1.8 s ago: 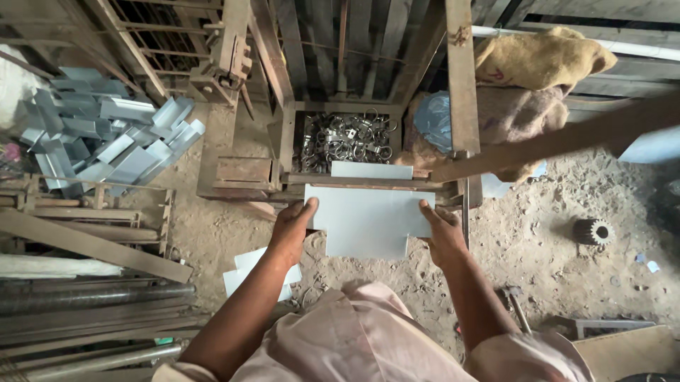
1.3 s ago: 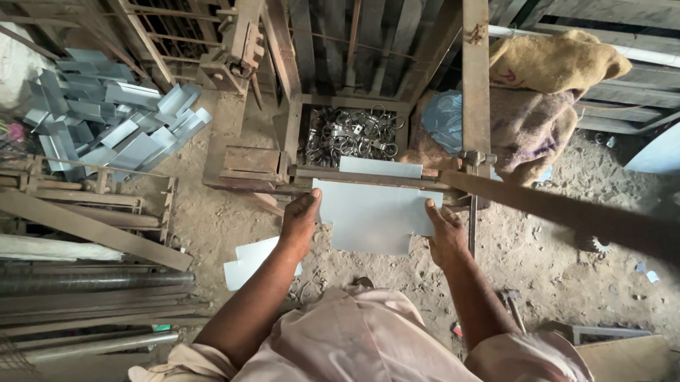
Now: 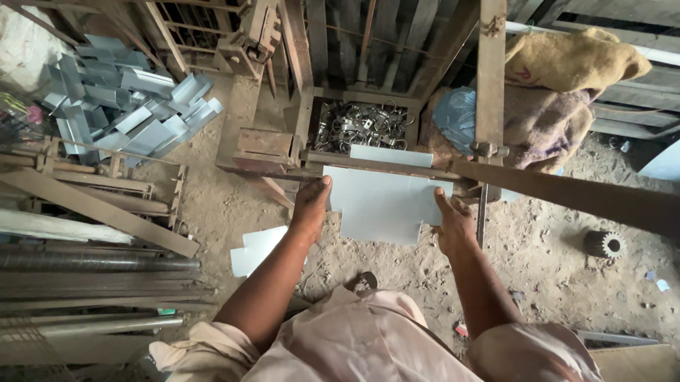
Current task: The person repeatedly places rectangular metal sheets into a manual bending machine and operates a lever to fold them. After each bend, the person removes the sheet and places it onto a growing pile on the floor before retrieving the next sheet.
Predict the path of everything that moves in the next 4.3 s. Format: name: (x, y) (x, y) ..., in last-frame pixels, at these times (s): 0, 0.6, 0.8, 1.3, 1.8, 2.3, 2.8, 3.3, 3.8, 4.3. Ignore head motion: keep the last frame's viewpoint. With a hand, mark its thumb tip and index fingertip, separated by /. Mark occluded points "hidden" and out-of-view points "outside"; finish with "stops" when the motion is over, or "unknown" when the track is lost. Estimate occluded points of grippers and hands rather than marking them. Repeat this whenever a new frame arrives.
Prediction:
notched grey metal sheet: (386, 196) (387, 192) (373, 192) (380, 192) (382, 187) (395, 154) (398, 161) (369, 189) (354, 184) (349, 184)
long bending machine lever: (574, 195) (587, 172) (569, 216) (472, 323) (477, 319) (545, 61) (523, 89) stops
left hand: (328, 182)/(335, 185) (329, 176)/(323, 189) (320, 191)/(305, 176) (366, 266)/(387, 224) (382, 270)/(391, 221) (419, 157)/(412, 128) (424, 162)/(415, 133) (327, 199)/(309, 166) (338, 251)/(345, 236) (323, 229)/(321, 209)
right hand: (440, 192)/(440, 194) outside outside outside outside/(510, 366) (535, 115)/(573, 82) (438, 189)/(444, 184) (376, 246)/(357, 225) (346, 254)/(342, 232) (438, 245)/(439, 233)

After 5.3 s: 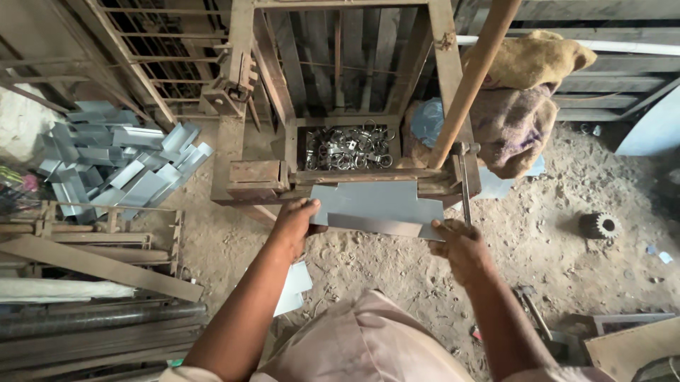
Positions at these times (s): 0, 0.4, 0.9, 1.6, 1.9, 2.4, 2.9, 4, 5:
notched grey metal sheet: (377, 208) (398, 208) (383, 206) (376, 206) (377, 202) (376, 200) (376, 200) (377, 205) (356, 190)
long bending machine lever: (471, 81) (471, 81) (471, 81) (471, 81) (471, 81) (471, 81) (471, 81) (471, 81) (520, 214)
left hand: (317, 202)/(321, 206) (339, 200)/(342, 203) (325, 202)/(329, 203) (325, 203)/(327, 203) (322, 203)/(324, 207) (321, 202)/(325, 208) (322, 195)/(328, 200) (320, 200)/(326, 207) (325, 203)/(316, 186)
right hand: (436, 224)/(434, 225) (458, 220)/(452, 223) (444, 216)/(442, 217) (436, 204)/(440, 206) (435, 201)/(438, 205) (434, 200)/(434, 200) (424, 195)/(424, 203) (427, 201)/(421, 202) outside/(670, 306)

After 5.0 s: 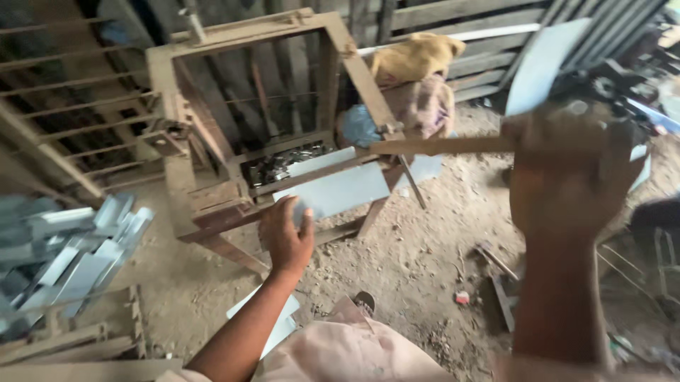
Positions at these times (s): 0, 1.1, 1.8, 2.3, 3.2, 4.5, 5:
notched grey metal sheet: (331, 188) (338, 178) (343, 164) (342, 167) (334, 167) (337, 171) (346, 170)
long bending machine lever: (467, 145) (455, 213) (392, 65) stops
left hand: (309, 208)/(296, 195) (363, 190)/(351, 171) (354, 131)/(341, 140) (351, 134)/(341, 145) (348, 130)/(336, 145) (354, 130)/(337, 145) (369, 179)/(340, 155)
right hand: (675, 161)/(581, 172) (548, 244)/(500, 211) (387, 153)/(391, 147) (374, 164)/(378, 156) (369, 166)/(376, 163) (370, 163)/(376, 155) (373, 165)/(378, 154)

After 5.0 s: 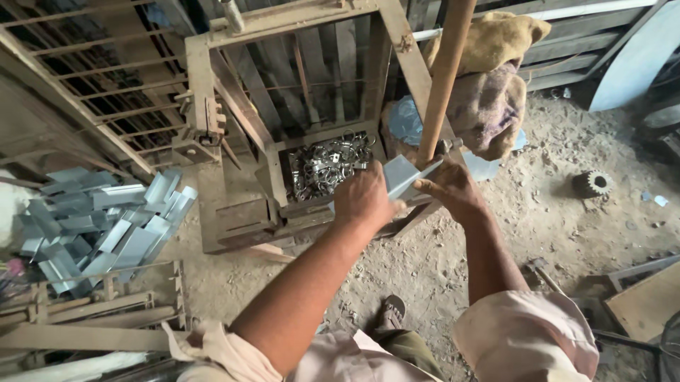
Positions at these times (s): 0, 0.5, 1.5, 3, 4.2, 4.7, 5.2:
notched grey metal sheet: (382, 188) (400, 184) (389, 206) (350, 225) (274, 229) (251, 222) (252, 221)
metal-handled hammer: (450, 152) (450, 152) (450, 152) (450, 152) (463, 188) (457, 197) (344, 204)
left hand: (409, 203)/(377, 171) (412, 202)/(384, 175) (411, 197)/(380, 176) (327, 243)/(334, 235) (279, 233)/(269, 233) (268, 220)/(250, 225) (274, 219)/(256, 222)
right hand: (415, 184)/(422, 169) (435, 210)/(419, 218) (411, 198)/(362, 192) (370, 269)/(362, 262) (462, 206)/(460, 209) (450, 229)/(449, 230) (366, 232)/(360, 211)

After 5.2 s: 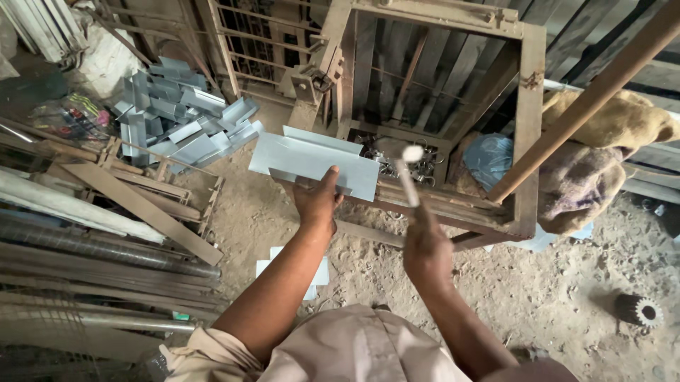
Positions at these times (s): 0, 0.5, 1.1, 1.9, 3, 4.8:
notched grey metal sheet: (314, 164) (313, 169) (308, 171) (276, 220) (272, 265) hidden
metal-handled hammer: (409, 187) (383, 190) (384, 180) (544, 245) hidden hidden
left hand: (334, 171)/(316, 168) (331, 179)/(311, 180) (327, 179)/(308, 182) (273, 233)/(273, 222) (260, 259)/(264, 265) (255, 257)/(256, 244)
right hand: (414, 221)/(416, 201) (401, 224)/(402, 202) (401, 217)/(399, 195) (514, 266)/(508, 263) (403, 133)/(416, 141) unknown

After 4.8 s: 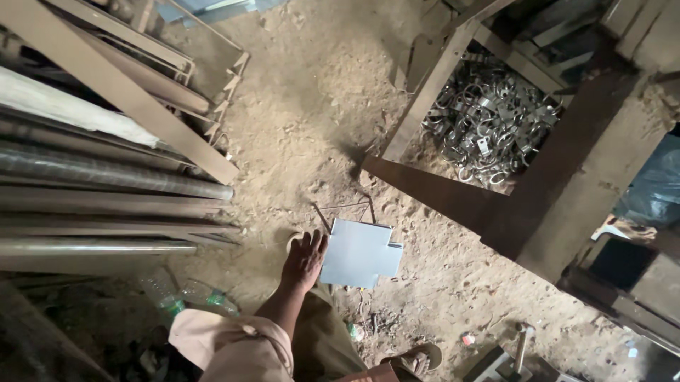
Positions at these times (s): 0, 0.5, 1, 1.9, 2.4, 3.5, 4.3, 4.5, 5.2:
notched grey metal sheet: (358, 255) (357, 258) (371, 275) outside outside outside outside outside outside
left hand: (316, 255)/(321, 235) (317, 255)/(320, 240) (338, 279)/(330, 250) outside outside outside outside outside outside

